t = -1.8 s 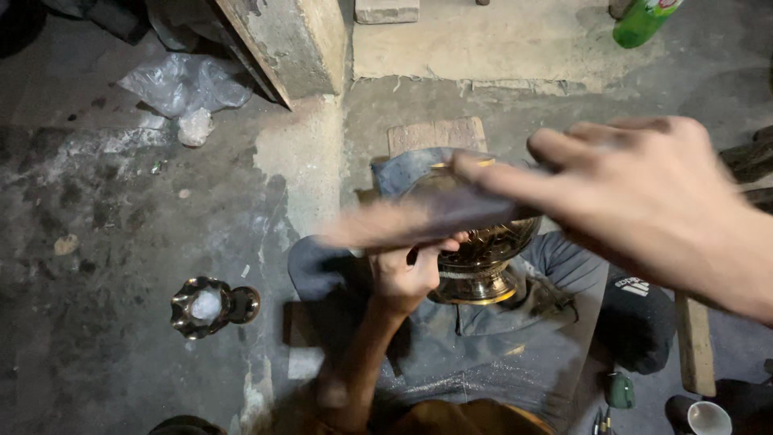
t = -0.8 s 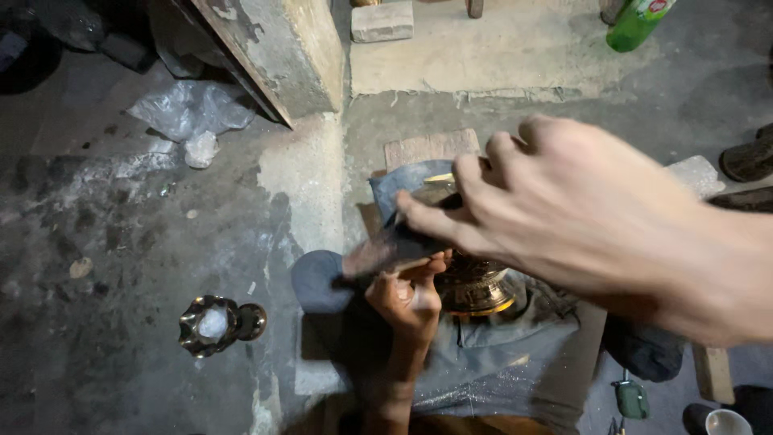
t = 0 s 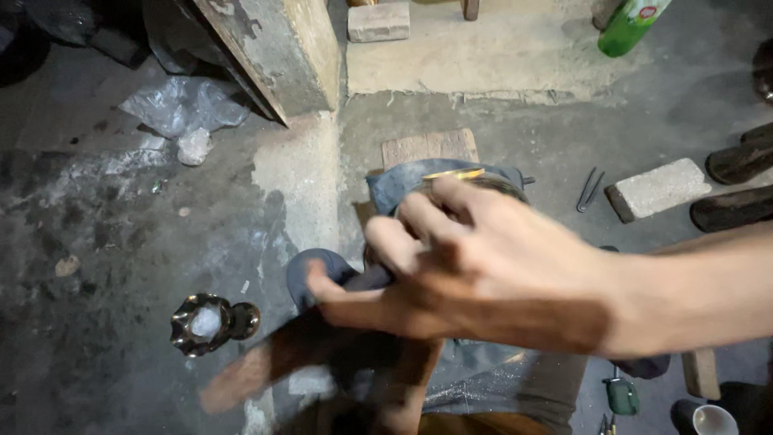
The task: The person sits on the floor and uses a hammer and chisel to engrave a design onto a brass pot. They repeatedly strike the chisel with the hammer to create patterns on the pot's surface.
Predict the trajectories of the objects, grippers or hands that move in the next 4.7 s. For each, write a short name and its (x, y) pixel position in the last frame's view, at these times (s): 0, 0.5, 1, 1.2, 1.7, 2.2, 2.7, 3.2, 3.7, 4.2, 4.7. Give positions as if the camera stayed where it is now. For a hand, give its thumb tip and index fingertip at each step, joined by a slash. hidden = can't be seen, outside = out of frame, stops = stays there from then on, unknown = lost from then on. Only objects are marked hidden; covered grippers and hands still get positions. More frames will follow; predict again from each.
wooden striking stick (hammer): (338, 317) (555, 190) (628, 196) (733, 155) (613, 196) (570, 226) (571, 224) (507, 208) (423, 225) (406, 254) (437, 227)
metal chisel: (413, 256) (410, 255) (487, 239) (488, 239) (490, 245) hidden hidden hidden (424, 266) (421, 277) (421, 278)
left hand: (439, 271)/(427, 263) (424, 252)/(417, 241) (477, 249)/(483, 224) (479, 248)/(485, 223) (470, 260)/(482, 237) (457, 249)/(485, 238) (449, 256)/(477, 233) (446, 250)/(457, 244) (434, 258)/(437, 258) (447, 290)/(424, 262) (437, 272)/(432, 263)
right hand: (400, 267)/(311, 290) (567, 216)/(557, 173) (617, 213)/(608, 178) (660, 165)/(678, 147) (572, 209)/(549, 178) (564, 213)/(570, 174) (576, 204)/(562, 175) (556, 191)/(510, 158) (459, 213)/(406, 183) (456, 244)/(384, 208) (462, 195)/(423, 176)

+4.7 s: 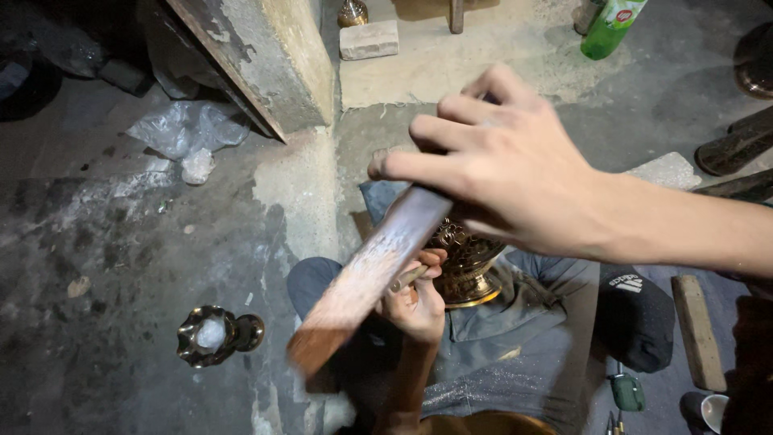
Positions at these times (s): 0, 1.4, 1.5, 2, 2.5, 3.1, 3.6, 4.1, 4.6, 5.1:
wooden striking stick (hammer): (413, 220) (586, 176) (603, 168) (543, 194) (480, 203) (477, 202) (510, 202) (526, 219) (611, 203) (552, 168)
metal chisel: (411, 275) (435, 238) (443, 239) hidden hidden hidden hidden hidden (331, 185) (357, 174)
round engraved brass pot: (459, 244) (459, 244) (459, 244) (459, 244) (459, 244) (459, 244) (459, 244) (459, 244) (459, 244) (433, 193)
left hand: (425, 269)/(421, 260) (441, 238)/(445, 230) (441, 237)/(451, 227) (452, 256)/(454, 242) (435, 248)/(433, 239) (448, 242)/(451, 233) (450, 248)/(451, 234) (435, 271)/(448, 242) (348, 186)/(336, 180) (363, 174)/(358, 171)
right hand: (436, 190)/(396, 174) (546, 209)/(556, 189) (549, 203)/(555, 185) (533, 185)/(535, 162) (520, 185)/(478, 162) (522, 209)/(488, 164) (548, 188)/(508, 160) (555, 214)/(524, 178) (562, 219)/(570, 206) (516, 190)/(509, 194)

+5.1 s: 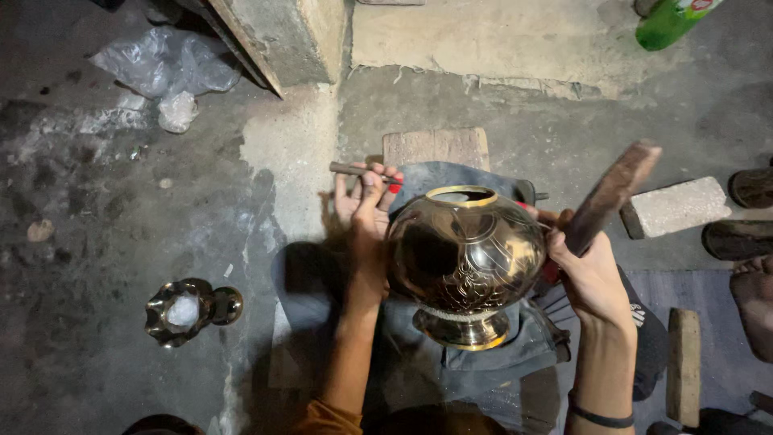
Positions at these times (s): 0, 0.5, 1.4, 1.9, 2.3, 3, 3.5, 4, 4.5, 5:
wooden striking stick (hammer): (598, 208) (602, 223) (580, 244) (620, 256) (604, 243) (650, 333) (657, 346) (645, 316) (646, 312) (712, 290)
metal chisel: (364, 173) (382, 166) (377, 171) (311, 191) (321, 203) (310, 249) (332, 258) (334, 242) (356, 305) (405, 287)
left hand: (371, 175)/(364, 169) (391, 163)/(385, 158) (387, 171)/(383, 166) (324, 186)/(317, 186) (328, 201)/(321, 189) (323, 243)/(311, 221) (342, 253)/(333, 234) (341, 237)/(336, 216) (382, 305)/(372, 303) (429, 293)/(420, 290)
right hand: (550, 228)/(537, 223) (545, 247)/(542, 217) (542, 264)/(548, 224) (579, 245)/(588, 246) (570, 240)/(585, 238) (600, 307)/(614, 305) (603, 324)/(626, 321) (597, 307)/(611, 302) (609, 305)/(629, 305) (630, 298)/(661, 275)

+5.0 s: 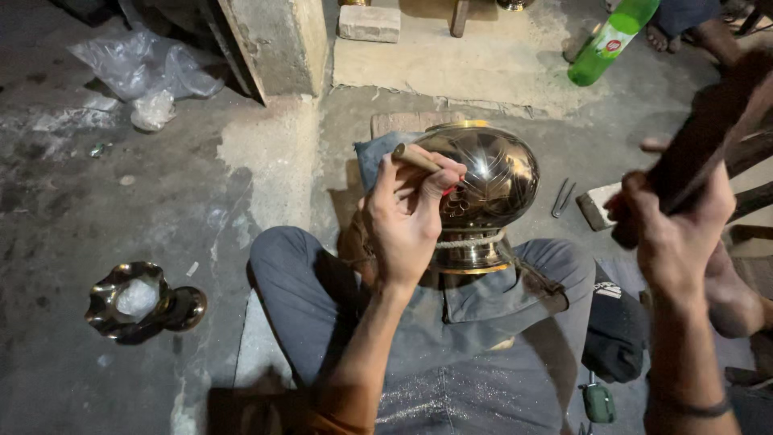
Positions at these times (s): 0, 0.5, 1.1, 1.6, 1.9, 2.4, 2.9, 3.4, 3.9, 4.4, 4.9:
wooden striking stick (hammer): (694, 145) (492, 110) (468, 136) (516, 90) (578, 105) (728, 141) (681, 231) (671, 215) (640, 217) (633, 173) (658, 97)
metal chisel: (425, 163) (437, 167) (431, 193) (461, 160) (481, 153) (520, 174) (535, 208) (553, 208) (548, 195) (476, 165) (457, 164)
left hand: (449, 167)/(441, 164) (447, 172)/(442, 170) (453, 183)/(444, 183) (465, 170)/(461, 150) (476, 173)/(481, 154) (494, 191)/(525, 163) (489, 192)/(559, 201) (506, 197)/(568, 200) (497, 181)/(582, 179) (482, 183)/(487, 152) (469, 170)/(470, 150)
right hand: (626, 178)/(649, 149) (545, 84)/(478, 54) (487, 116)/(388, 86) (564, 119)/(514, 58) (634, 110)/(584, 57) (622, 158)/(665, 101) (648, 217)/(655, 225) (635, 227)/(656, 191) (625, 217)/(647, 204) (600, 196)/(652, 123) (559, 138)/(556, 64)

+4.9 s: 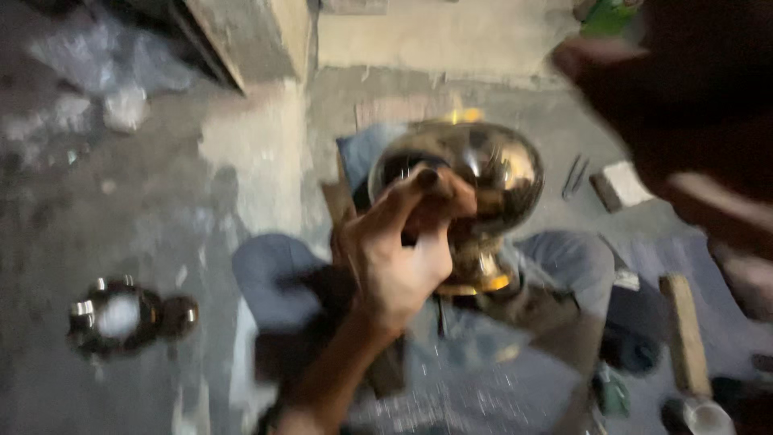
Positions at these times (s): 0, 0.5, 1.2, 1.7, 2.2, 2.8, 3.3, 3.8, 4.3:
wooden striking stick (hammer): (707, 91) (520, 141) (749, 188) (709, 245) (707, 244) (635, 217) (737, 147) (683, 138) (672, 229)
metal chisel: (435, 184) (465, 191) (539, 198) (552, 216) (570, 208) (552, 199) (478, 186) (514, 185) (565, 223)
left hand: (451, 188)/(450, 169) (461, 199)/(469, 179) (496, 204)/(545, 191) (505, 207)/(563, 207) (506, 199)/(595, 191) (501, 193)/(563, 185) (471, 202)/(479, 171) (497, 211)/(507, 196) (500, 207)/(586, 205)
right hand: (566, 145)/(559, 48) (515, 151)/(450, 71) (700, 197)/(704, 162) (675, 232)/(695, 216) (656, 249)/(684, 222) (629, 246)/(651, 212) (657, 196)/(666, 171) (586, 183)/(591, 142) (634, 222)/(671, 178)

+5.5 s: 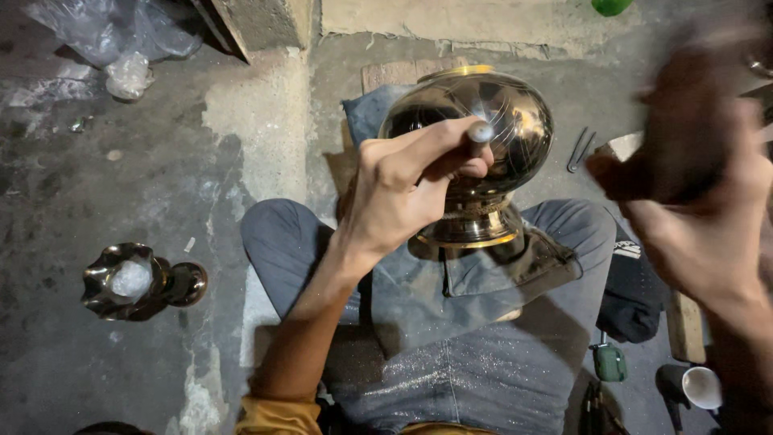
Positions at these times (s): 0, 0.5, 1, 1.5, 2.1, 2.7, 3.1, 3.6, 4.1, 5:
wooden striking stick (hammer): (682, 127) (702, 80) (443, 152) (469, 150) (478, 131) (555, 122) (744, 169) (703, 213) (724, 229) (534, 106)
metal chisel: (478, 140) (486, 140) hidden hidden hidden hidden (543, 159) (555, 187) (498, 159) (452, 161)
left hand: (466, 157)/(484, 122) (482, 165)/(488, 148) (434, 174)/(431, 164) (440, 180)/(424, 184) (442, 175)/(449, 173) (481, 157)/(499, 143) (514, 171)/(547, 148) (490, 179)/(573, 169) (486, 166)/(517, 150) (464, 157)/(460, 147)
right hand: (609, 173)/(679, 91) (612, 123)/(570, 58) (541, 110)/(416, 98) (537, 122)/(404, 104) (554, 99)/(431, 79) (583, 132)/(554, 65) (658, 174)/(663, 105) (672, 183)/(683, 178) (653, 219)/(684, 205) (594, 108)/(568, 3)

